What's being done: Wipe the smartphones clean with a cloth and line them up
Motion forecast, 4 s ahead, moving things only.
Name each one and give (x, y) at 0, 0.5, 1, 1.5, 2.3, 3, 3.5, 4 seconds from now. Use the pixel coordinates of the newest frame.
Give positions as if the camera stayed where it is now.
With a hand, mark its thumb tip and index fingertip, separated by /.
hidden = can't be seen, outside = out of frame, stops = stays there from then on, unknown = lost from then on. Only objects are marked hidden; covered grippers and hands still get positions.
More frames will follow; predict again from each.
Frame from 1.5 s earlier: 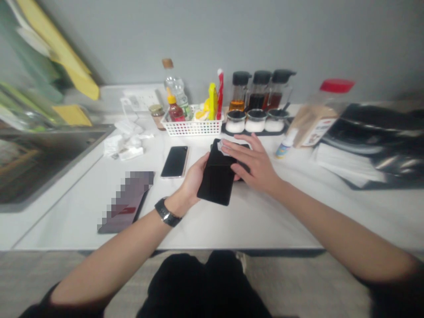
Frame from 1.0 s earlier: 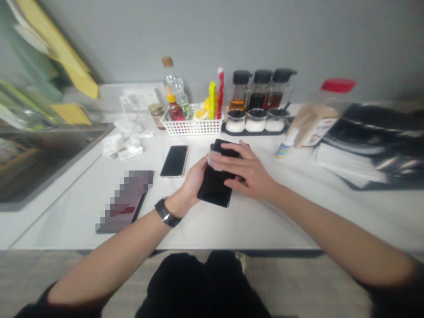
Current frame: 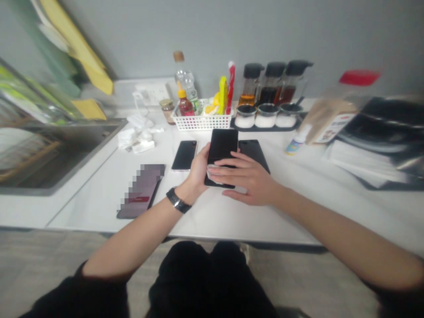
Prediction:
black smartphone with silver edge: (222, 156) (229, 165) (226, 162) (229, 162) (237, 174) (230, 172) (226, 176) (226, 169)
light grey wiping cloth: (213, 173) (226, 149) (214, 178) (222, 180) (254, 138) (250, 136) (225, 153) (214, 168)
left hand: (214, 145)/(230, 145) (219, 150)/(233, 149) (219, 148)/(236, 151) (221, 148)/(237, 148) (236, 150)/(256, 169) (234, 148)/(246, 168) (234, 157)/(236, 164) (226, 147)/(239, 156)
right hand: (224, 189)/(210, 176) (227, 190)/(217, 160) (230, 207)/(217, 173) (235, 204)/(222, 175) (249, 153)/(247, 130) (246, 141)/(239, 137) (235, 171)/(217, 155) (223, 195)/(213, 166)

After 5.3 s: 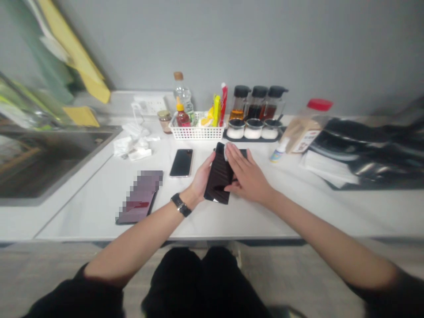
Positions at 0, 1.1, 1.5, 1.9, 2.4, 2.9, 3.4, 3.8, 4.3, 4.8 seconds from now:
light grey wiping cloth: (227, 152) (226, 172) (207, 188) (211, 191) (209, 189) (216, 170) (209, 180) (215, 168) (218, 165) (216, 174)
right hand: (218, 200)/(223, 154) (232, 208)/(223, 171) (222, 232)/(208, 187) (225, 222)/(213, 186) (225, 223)/(210, 191) (225, 213)/(215, 175) (223, 220)/(212, 177) (223, 211)/(215, 168) (224, 206)/(218, 166) (227, 214)/(218, 175)

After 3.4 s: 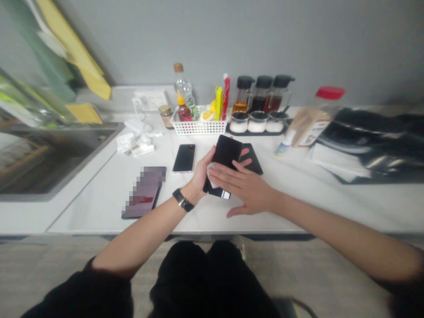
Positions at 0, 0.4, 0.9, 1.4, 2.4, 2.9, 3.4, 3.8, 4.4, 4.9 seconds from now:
light grey wiping cloth: (212, 174) (218, 162) (219, 159) (217, 169) (212, 187) (211, 171) (217, 175) (212, 174) (262, 185) (302, 182)
left hand: (218, 147)/(236, 146) (218, 149)/(236, 147) (217, 149)/(233, 147) (215, 145)/(234, 145) (214, 145)/(236, 145) (215, 147)/(236, 150) (213, 147)/(233, 146) (213, 147)/(233, 146) (212, 144)/(234, 144) (211, 141)/(233, 142)
right hand: (227, 215)/(215, 172) (226, 206)/(218, 162) (228, 201)/(221, 160) (231, 209)/(221, 169) (231, 227)/(214, 189) (221, 212)/(211, 166) (223, 209)/(214, 168) (220, 212)/(212, 169) (271, 193)/(254, 185) (236, 172)/(233, 171)

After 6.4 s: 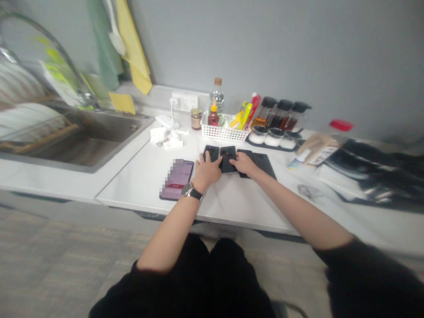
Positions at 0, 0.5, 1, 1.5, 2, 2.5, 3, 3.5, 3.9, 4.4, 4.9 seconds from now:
black smartphone with back label: (245, 156) (245, 156) (245, 156) (245, 156) (284, 165) (288, 147) (270, 149) (264, 150) (265, 151) (278, 155) (272, 160)
translucent black phone case: hidden hidden (246, 163) (246, 163) (251, 168) (253, 152) (248, 156) (246, 156) (247, 156) (251, 161) (250, 163)
left hand: (219, 168)/(221, 156) (228, 171)/(224, 158) (233, 170)/(228, 154) (251, 179)/(248, 160) (235, 181)/(256, 163) (246, 162)/(253, 135) (234, 161)/(248, 140) (233, 160)/(247, 140) (234, 161)/(248, 140) (259, 169)/(261, 157) (264, 159)/(263, 158)

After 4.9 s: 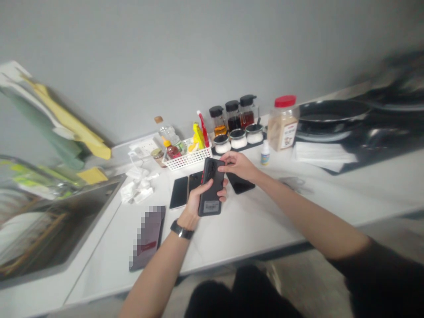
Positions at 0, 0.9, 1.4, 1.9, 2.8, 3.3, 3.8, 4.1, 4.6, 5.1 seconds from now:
light grey wiping cloth: (291, 185) (291, 185) (291, 185) (291, 185) (291, 185) (289, 184) (216, 168) (220, 172) (224, 166) (219, 170)
black smartphone with back label: (211, 187) (211, 189) (194, 183) (225, 210) (222, 221) stops
translucent black phone case: (211, 187) (211, 189) (223, 186) (248, 172) (231, 183) (224, 179) (219, 183) stops
left hand: (216, 181)/(222, 175) (201, 168)/(222, 172) (185, 165)/(203, 166) (234, 218)/(223, 195) (229, 193)/(230, 189) (223, 186)/(224, 165) (213, 174)/(221, 168) (211, 172)/(226, 173) (212, 173)/(229, 173) (212, 174)/(225, 173)
right hand: (217, 171)/(220, 162) (217, 171)/(220, 165) (229, 161)/(223, 158) (244, 143)/(238, 152) (220, 150)/(221, 163) (284, 186)/(276, 184) (216, 174)/(211, 172) (220, 174)/(214, 178) (222, 169)/(215, 172) (221, 172)/(213, 174)

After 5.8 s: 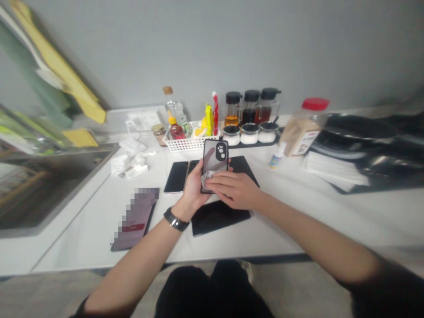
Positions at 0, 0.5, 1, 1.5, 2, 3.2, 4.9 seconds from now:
light grey wiping cloth: (209, 178) (212, 172) (208, 163) (228, 162) (208, 170) (221, 151) (202, 189)
translucent black phone case: (215, 165) (214, 163) (204, 159) (221, 169) (216, 162) (225, 177) hidden
left hand: (207, 159)/(222, 155) (205, 157)/(219, 152) (196, 154)/(210, 147) (213, 159)/(225, 156) (206, 157)/(220, 153) (214, 160)/(225, 156) unknown
right hand: (217, 185)/(206, 181) (214, 194)/(206, 176) (213, 195)/(205, 173) (230, 164)/(225, 161) (214, 190)/(206, 175) (215, 185)/(216, 150) (220, 195)/(206, 178)

